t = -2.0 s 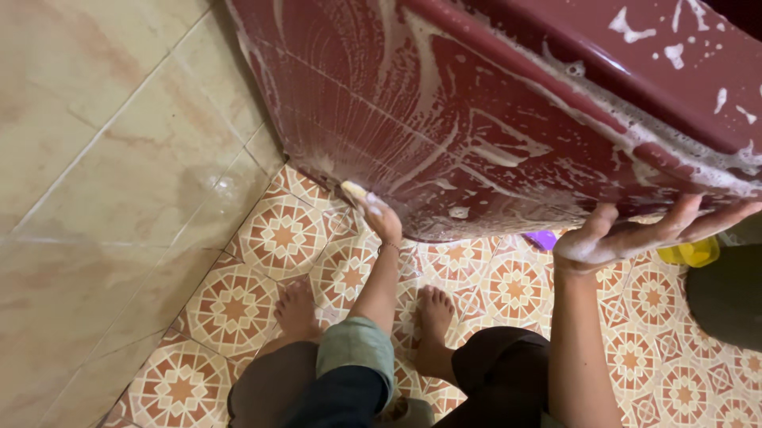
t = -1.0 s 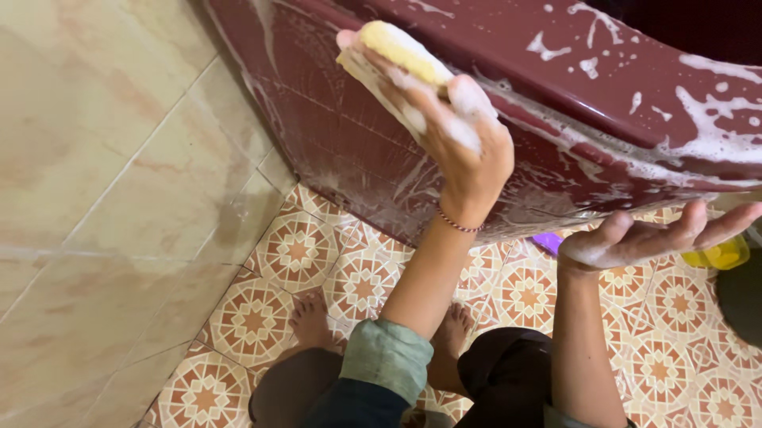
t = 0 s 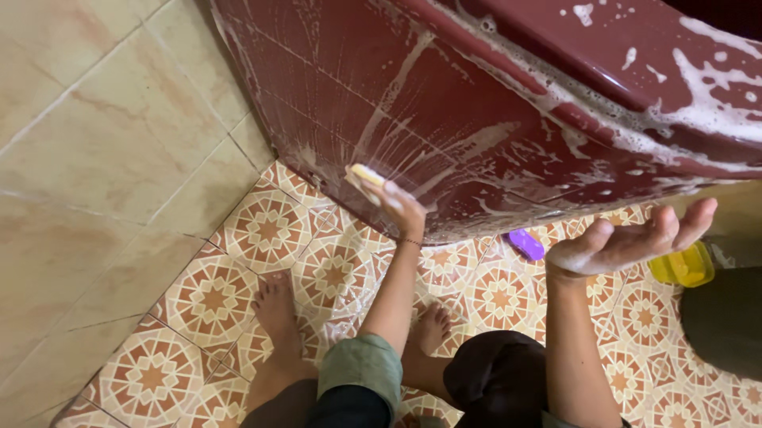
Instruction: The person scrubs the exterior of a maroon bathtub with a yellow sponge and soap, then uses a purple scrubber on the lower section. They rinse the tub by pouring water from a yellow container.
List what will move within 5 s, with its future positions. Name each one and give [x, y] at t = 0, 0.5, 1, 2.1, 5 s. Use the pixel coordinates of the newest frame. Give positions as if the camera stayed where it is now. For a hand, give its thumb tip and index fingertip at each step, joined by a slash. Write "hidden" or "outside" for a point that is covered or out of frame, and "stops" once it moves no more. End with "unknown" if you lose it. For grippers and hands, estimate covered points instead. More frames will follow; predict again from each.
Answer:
yellow sponge: [367, 177] [347, 178] [420, 54] [377, 161] [593, 17]
left hand: [378, 180]/[353, 172] [360, 183]/[344, 184] [485, 90]/[410, 54] [402, 170]/[378, 164] [584, 50]/[563, 44]
right hand: [607, 219]/[668, 204] [603, 221]/[666, 205] [591, 218]/[655, 184] [586, 212]/[639, 174] [701, 112]/[677, 60]

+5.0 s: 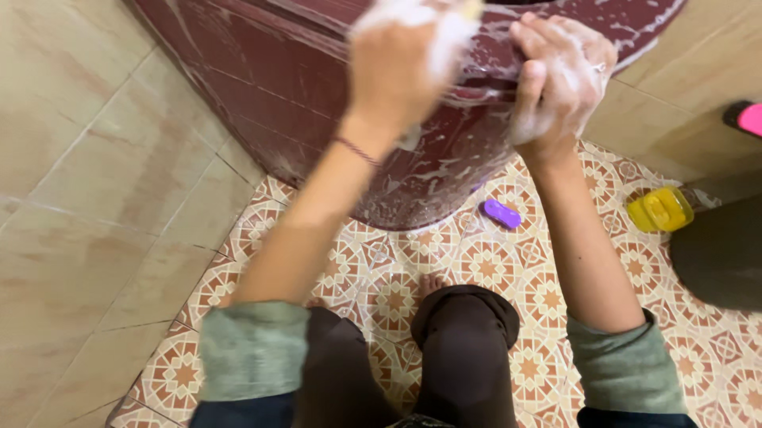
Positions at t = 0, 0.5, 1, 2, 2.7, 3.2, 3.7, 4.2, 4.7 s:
yellow sponge: [467, 12] hidden hidden [549, 91] [549, 91] [549, 91] [549, 91] [549, 91] hidden
purple scrub brush: [501, 214] [501, 214] [501, 214] [491, 216] [461, 210] [464, 213] [450, 219] [451, 221] [421, 236]
right hand: [536, 60]/[519, 29] [606, 117]/[619, 90] [528, 201]/[529, 191] [482, 237]/[493, 214] [468, 214]/[461, 210] [462, 215]/[475, 213] [444, 223]/[460, 227] [442, 224]/[465, 223] [421, 225]/[409, 228]

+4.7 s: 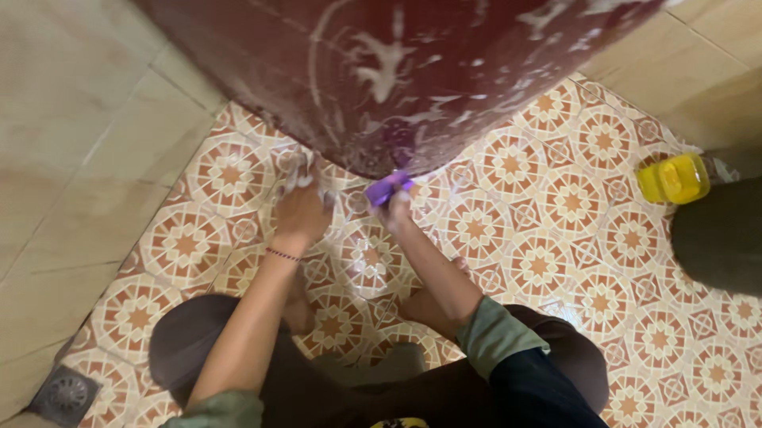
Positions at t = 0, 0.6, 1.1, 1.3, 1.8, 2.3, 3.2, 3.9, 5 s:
purple scrub brush: [388, 188] [334, 140] [269, 101] [328, 135] [240, 76] [269, 108] [322, 142] [367, 170] [361, 165]
left hand: [330, 197]/[312, 155] [305, 196]/[279, 183] [297, 195]/[273, 187] [290, 195]/[275, 187] [283, 195]/[259, 188] [268, 203]/[241, 191] [283, 204]/[265, 197] [298, 209]/[283, 199] [296, 215]/[277, 199]
right hand: [394, 174]/[381, 175] [334, 156]/[319, 141] [276, 124]/[259, 113] [322, 164]/[315, 141] [234, 106]/[226, 94] [258, 129]/[247, 117] [322, 164]/[316, 155] [365, 190]/[351, 178] [361, 188]/[352, 178]

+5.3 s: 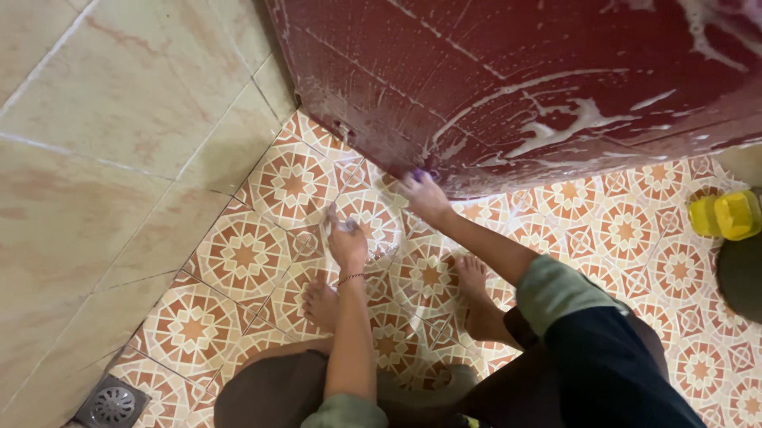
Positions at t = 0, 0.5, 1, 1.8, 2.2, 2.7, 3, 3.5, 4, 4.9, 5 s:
purple scrub brush: [418, 178] [465, 205] [418, 189] [419, 185] [324, 117] [328, 108] [398, 161] [410, 188] [377, 163] [441, 212] [463, 219]
left hand: [349, 221]/[332, 202] [355, 219]/[337, 201] [353, 223]/[336, 204] [349, 223]/[329, 206] [337, 230]/[314, 213] [337, 226]/[316, 210] [342, 226]/[321, 212] [348, 226]/[330, 209] [350, 232]/[333, 215] [365, 233]/[351, 215] [368, 234]/[356, 217]
right hand: [414, 201]/[402, 186] [462, 228]/[454, 222] [413, 211]/[403, 198] [411, 205]/[405, 196] [324, 137]/[315, 127] [331, 132]/[313, 117] [394, 186]/[381, 169] [407, 207]/[392, 190] [374, 188]/[366, 174] [441, 228]/[422, 215] [465, 231]/[451, 222]

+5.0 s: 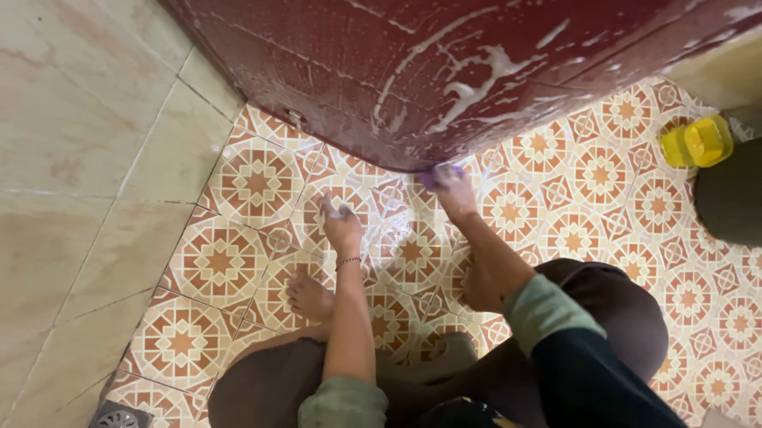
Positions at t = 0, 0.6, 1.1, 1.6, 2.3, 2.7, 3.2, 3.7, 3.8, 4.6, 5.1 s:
purple scrub brush: [441, 177] [422, 176] [418, 175] [454, 171] [452, 172] [502, 142] [499, 131] [503, 125] [495, 134] [436, 177] [408, 170]
left hand: [344, 209]/[328, 194] [343, 213]/[326, 197] [341, 211]/[325, 195] [352, 212]/[340, 194] [370, 206]/[360, 189] [377, 207]/[373, 189] [373, 208]/[370, 188] [371, 209]/[372, 186] [372, 210]/[372, 187] [365, 216]/[357, 198] [360, 218]/[352, 200]
right hand: [445, 189]/[429, 182] [426, 159]/[414, 163] [426, 168]/[413, 172] [463, 156]/[455, 167] [467, 163]/[451, 165] [519, 134]/[500, 142] [516, 125]/[495, 129] [518, 119]/[505, 123] [506, 128]/[494, 133] [449, 163]/[427, 166] [418, 165]/[404, 172]

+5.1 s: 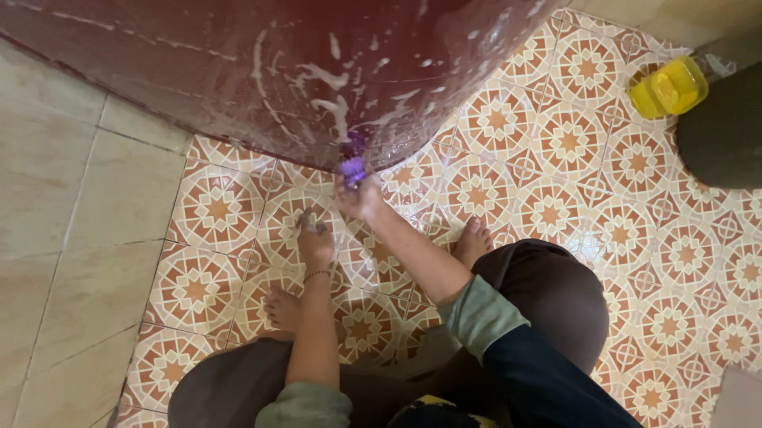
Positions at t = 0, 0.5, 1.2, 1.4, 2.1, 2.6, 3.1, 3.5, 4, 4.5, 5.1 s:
purple scrub brush: [352, 171] [363, 168] [300, 153] [345, 162] [361, 163] [314, 156] [388, 177] [468, 140] [449, 135] [469, 163] [472, 170]
left hand: [317, 226]/[308, 209] [313, 227]/[302, 213] [300, 230]/[281, 218] [292, 229]/[275, 217] [297, 229]/[276, 216] [298, 228]/[281, 217] [313, 217]/[299, 203] [321, 214]/[309, 196] [327, 215]/[317, 195] [342, 222]/[339, 201] [364, 229]/[356, 207]
right hand: [363, 164]/[347, 174] [374, 157]/[358, 170] [304, 148]/[294, 153] [347, 155]/[342, 161] [363, 156]/[356, 162] [319, 151]/[308, 160] [397, 167]/[384, 178] [480, 134]/[457, 143] [459, 132]/[439, 138] [452, 170]/[470, 155] [441, 193]/[452, 164]

